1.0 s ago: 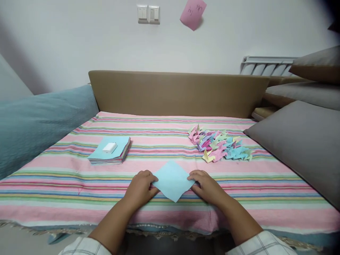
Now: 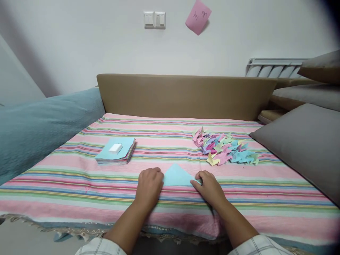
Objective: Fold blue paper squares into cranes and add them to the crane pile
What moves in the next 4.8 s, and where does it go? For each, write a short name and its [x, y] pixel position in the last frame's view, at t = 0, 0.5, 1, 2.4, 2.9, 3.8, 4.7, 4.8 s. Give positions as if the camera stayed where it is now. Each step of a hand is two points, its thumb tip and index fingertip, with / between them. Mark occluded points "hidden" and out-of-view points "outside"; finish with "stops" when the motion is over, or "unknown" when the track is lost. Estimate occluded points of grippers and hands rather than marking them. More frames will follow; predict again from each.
left hand: [162, 182]/[164, 178] [187, 214]/[187, 189] [185, 213]/[187, 189] [157, 187]/[157, 180] [159, 185]/[158, 183] [160, 182]/[156, 187] [158, 183]/[155, 181] [153, 183]/[156, 182]
right hand: [193, 180]/[197, 181] [189, 191]/[181, 185] [205, 188]/[196, 180] [194, 189]/[191, 185] [191, 187]/[189, 184] [190, 185]/[190, 185] [162, 203]/[164, 189] [162, 203]/[163, 189]

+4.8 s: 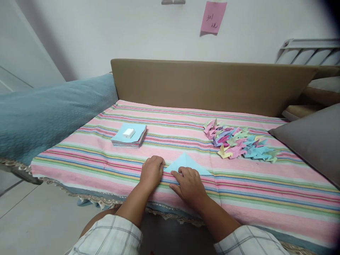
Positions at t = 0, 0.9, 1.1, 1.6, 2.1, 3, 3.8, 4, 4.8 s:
light blue paper square: [185, 164] [185, 164] [184, 163] [186, 166] [186, 169] [188, 180] [185, 171] stops
left hand: [162, 166]/[165, 166] [165, 181]/[172, 178] [167, 180]/[173, 177] [169, 183]/[177, 172] [183, 184]/[186, 175] [181, 182]/[184, 182] [180, 176]/[176, 178] [180, 176]/[178, 172] [180, 176]/[183, 168]
right hand: [170, 185]/[172, 173] [173, 185]/[173, 172] [179, 182]/[179, 174] [201, 170]/[199, 164] [196, 176]/[200, 166] [201, 185]/[194, 179] [195, 172]/[199, 179] stops

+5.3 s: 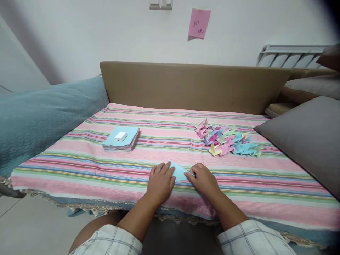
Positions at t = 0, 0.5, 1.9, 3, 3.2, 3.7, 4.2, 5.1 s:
left hand: [173, 177]/[176, 169] [174, 180]/[174, 167] [174, 180]/[174, 167] [177, 182]/[173, 179] [179, 184]/[174, 182] [177, 178]/[170, 179] [176, 174]/[169, 180] [176, 175]/[169, 179]
right hand: [187, 172]/[193, 177] [188, 173]/[191, 173] [192, 176]/[188, 172] [186, 186]/[185, 183] [187, 185]/[183, 179] [185, 175]/[189, 181] [184, 173]/[189, 180] [184, 174]/[183, 165]

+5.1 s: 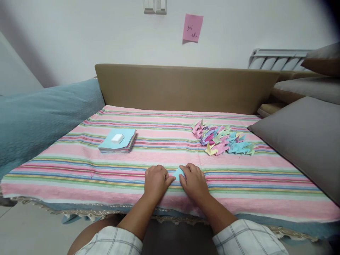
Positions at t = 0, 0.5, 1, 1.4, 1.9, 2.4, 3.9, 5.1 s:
left hand: [173, 176]/[167, 180] [171, 186]/[179, 182] [175, 196]/[181, 187] [176, 197]/[180, 189] [175, 197]/[181, 182] [178, 197]/[183, 180] [170, 178]/[168, 180] [172, 181]/[171, 174]
right hand: [181, 175]/[180, 166] [182, 175]/[180, 166] [182, 177]/[176, 171] [180, 180]/[173, 177] [184, 174]/[180, 167] [185, 178]/[182, 165] [186, 175]/[181, 168] [183, 181]/[183, 180]

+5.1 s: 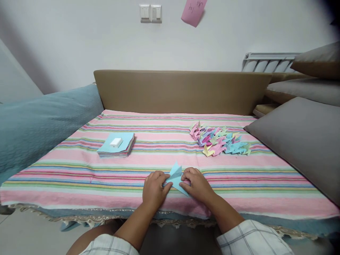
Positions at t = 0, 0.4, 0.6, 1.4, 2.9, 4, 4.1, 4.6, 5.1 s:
light blue paper square: [176, 178] [173, 174] [175, 175] [176, 175] [174, 178] [172, 169] stops
left hand: [170, 183]/[170, 176] [167, 178]/[166, 182] [172, 183]/[171, 185] [174, 184]/[171, 170] [157, 181]/[158, 178] [157, 175]/[153, 180] [157, 175]/[153, 180] [170, 184]/[175, 181] [180, 201]/[181, 188]
right hand: [182, 183]/[182, 182] [182, 175]/[182, 183] [186, 168]/[183, 182] [182, 180]/[186, 182] [188, 179]/[184, 177] [187, 171]/[191, 175] [188, 171]/[192, 175] [187, 172]/[189, 169] [187, 172]/[188, 167]

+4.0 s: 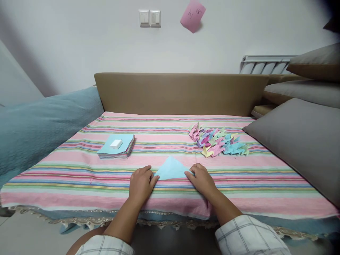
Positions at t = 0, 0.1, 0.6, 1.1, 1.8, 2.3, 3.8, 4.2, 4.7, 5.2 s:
left hand: [157, 176]/[153, 180] [157, 176]/[152, 180] [169, 185]/[175, 182] [180, 202]/[181, 189] [180, 203]/[180, 185] [180, 203]/[180, 187] [174, 202]/[170, 179] [164, 200]/[161, 182] [156, 181]/[154, 180] [156, 180]/[156, 174]
right hand: [187, 171]/[191, 176] [187, 172]/[191, 176] [187, 173]/[189, 170] [187, 173]/[188, 167] [182, 182]/[174, 179] [190, 179]/[184, 178] [189, 180]/[181, 178] [190, 180]/[182, 179] [187, 177]/[185, 173] [189, 176]/[187, 168]

